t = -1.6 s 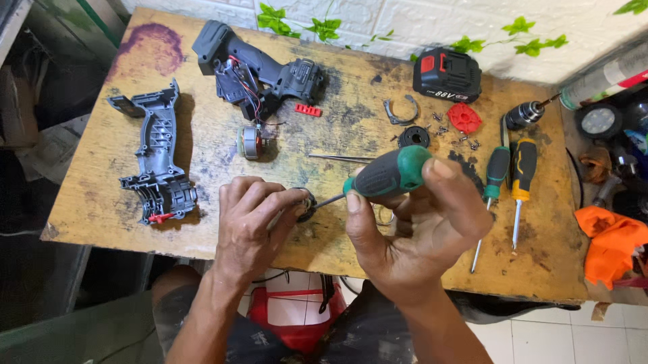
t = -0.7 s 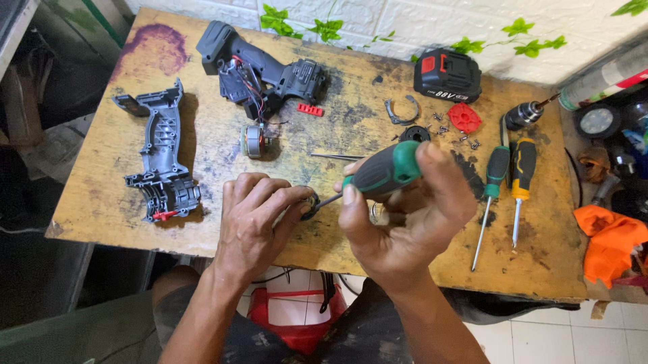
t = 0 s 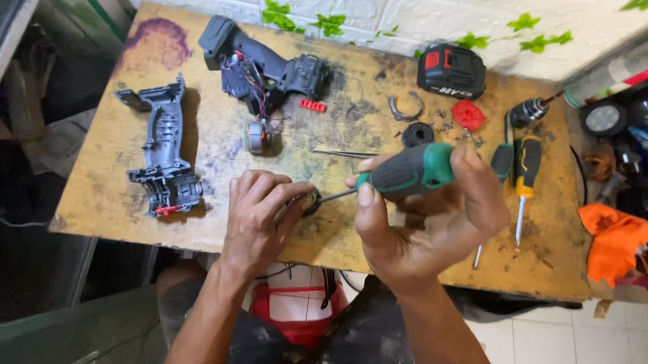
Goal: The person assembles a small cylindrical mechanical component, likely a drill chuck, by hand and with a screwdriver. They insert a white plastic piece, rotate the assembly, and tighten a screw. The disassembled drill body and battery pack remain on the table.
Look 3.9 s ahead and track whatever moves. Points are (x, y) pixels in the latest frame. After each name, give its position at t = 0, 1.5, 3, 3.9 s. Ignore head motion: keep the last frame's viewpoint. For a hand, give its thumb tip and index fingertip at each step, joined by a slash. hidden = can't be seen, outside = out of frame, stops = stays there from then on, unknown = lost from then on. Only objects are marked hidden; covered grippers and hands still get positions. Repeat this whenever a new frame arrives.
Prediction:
green and black handled screwdriver: (379, 180) (371, 177) (377, 160) (375, 162)
right hand: (373, 193)/(456, 168) (362, 187)/(440, 158) (355, 176)/(420, 138) (365, 173)/(341, 141)

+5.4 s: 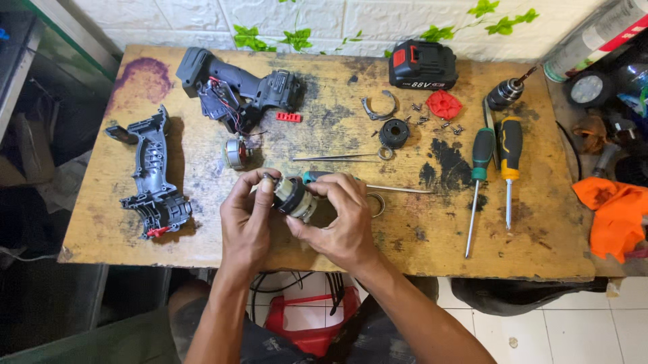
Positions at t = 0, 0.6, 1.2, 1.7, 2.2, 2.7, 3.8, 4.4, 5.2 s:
green and black handled screwdriver: (362, 185) (362, 185) (362, 185) (362, 185) (362, 185) (344, 197) (346, 241) (291, 216) (287, 204)
black and white cylindrical drill gearbox: (293, 198) (291, 191) (291, 199) (287, 198) (269, 194) (258, 200) (259, 199) (264, 200) (266, 200)
left hand: (267, 181)/(278, 173) (263, 175)/(274, 170) (271, 178)/(270, 177) (277, 177)/(268, 173) (260, 170)/(259, 164) (246, 174)/(252, 170) (249, 176)/(251, 176) (255, 174)/(256, 174) (257, 174)/(257, 173)
right hand: (286, 219)/(307, 191) (291, 211)/(314, 195) (299, 203)/(302, 207) (295, 203)/(296, 203) (273, 220)/(270, 198) (338, 207)/(332, 190) (343, 242)/(393, 189) (315, 235)/(287, 203) (314, 234)/(287, 202)

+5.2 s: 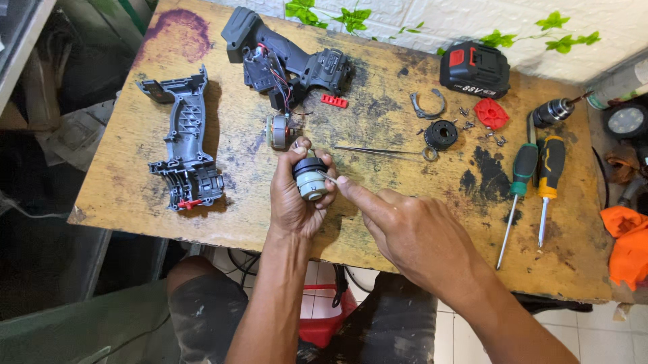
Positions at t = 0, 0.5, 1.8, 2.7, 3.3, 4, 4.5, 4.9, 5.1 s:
green and black handled screwdriver: (342, 184) (340, 183) (350, 175) (373, 139) (399, 149) stops
black and white cylindrical drill gearbox: (311, 177) (311, 178) (318, 183) (322, 188) (330, 189) (339, 189) (339, 203) (330, 209) (326, 203)
left hand: (305, 148)/(305, 147) (306, 151)/(305, 146) (311, 153)/(320, 144) (319, 160)/(329, 156) (330, 158)/(341, 155) (344, 189)/(343, 176) (351, 218)/(348, 198) (345, 213)/(338, 166) (350, 215)/(331, 157)
right hand: (364, 220)/(340, 182) (364, 219)/(339, 177) (318, 205)/(321, 160) (377, 144)/(371, 134) (341, 216)/(337, 171) (366, 197)/(356, 196) (360, 218)/(359, 215) (334, 211)/(329, 188) (335, 210)/(328, 194)

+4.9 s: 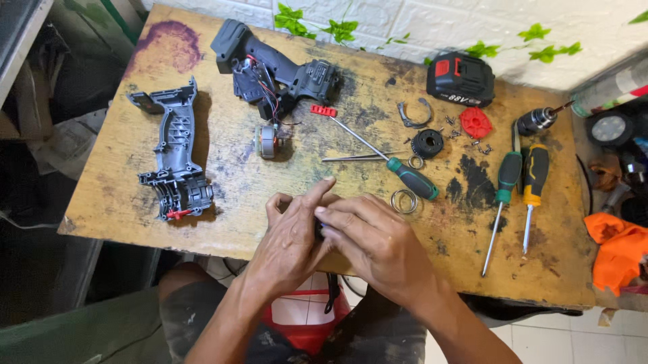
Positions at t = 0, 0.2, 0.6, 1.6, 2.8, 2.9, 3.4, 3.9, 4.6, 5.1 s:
black and white cylindrical drill gearbox: (320, 229) (316, 222) (312, 224) stops
left hand: (336, 231)/(329, 184) (340, 234)/(322, 175) (334, 239)/(319, 187) (323, 238)/(314, 204) (310, 234)/(310, 232) (320, 244)/(307, 238) (327, 244)/(310, 202) (328, 242)/(307, 206) (328, 244)/(309, 210) (326, 246)/(300, 226)
right hand: (324, 232)/(319, 209) (325, 231)/(318, 215) (317, 238)/(312, 215) (313, 236)/(309, 219) (318, 235)/(310, 213) (317, 237)/(311, 216) stops

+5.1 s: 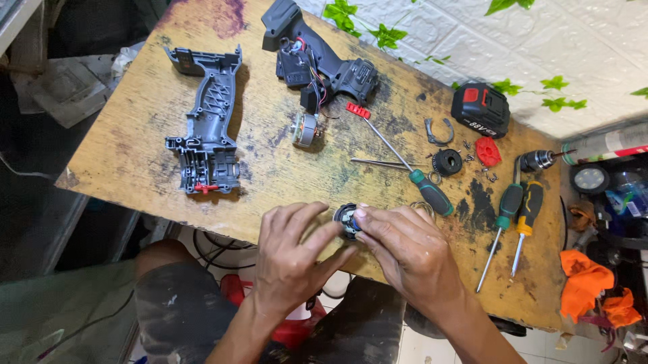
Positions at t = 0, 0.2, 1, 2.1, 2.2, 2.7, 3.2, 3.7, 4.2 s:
black and white cylindrical drill gearbox: (348, 219) (347, 221) (349, 221) (354, 228) (352, 228) (344, 228) (338, 228) (337, 228) (347, 224)
left hand: (358, 246)/(338, 223) (353, 239)/(343, 234) (358, 232)/(357, 199) (358, 248)/(357, 200) (363, 254)/(359, 207) (361, 244)/(358, 213) (355, 241)/(354, 212) (353, 243)/(354, 209) (347, 238)/(339, 211)
right hand: (358, 237)/(357, 217) (357, 239)/(357, 219) (361, 234)/(359, 228) (366, 238)/(364, 227) (364, 240)/(363, 228) (358, 238)/(356, 223) (351, 236)/(352, 223) (354, 236)/(345, 223) (365, 224)/(363, 213)

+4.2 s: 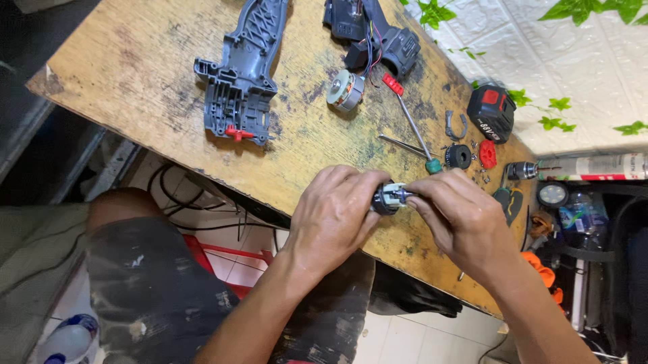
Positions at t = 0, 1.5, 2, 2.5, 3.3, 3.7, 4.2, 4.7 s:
black and white cylindrical drill gearbox: (388, 198) (392, 198) (381, 200) (399, 202) (407, 199) stops
left hand: (380, 213)/(385, 183) (376, 215)/(387, 179) (369, 214)/(386, 173) (420, 211)/(420, 198) (423, 206)/(421, 184) (416, 201)/(411, 185) (420, 199)/(414, 186) (424, 200)/(419, 193)
right hand: (411, 201)/(409, 189) (413, 197)/(404, 193) (400, 204)/(395, 197) (409, 207)/(414, 208) (395, 220)/(400, 183) (390, 214)/(412, 192) (397, 227)/(421, 207) (396, 219)/(406, 212)

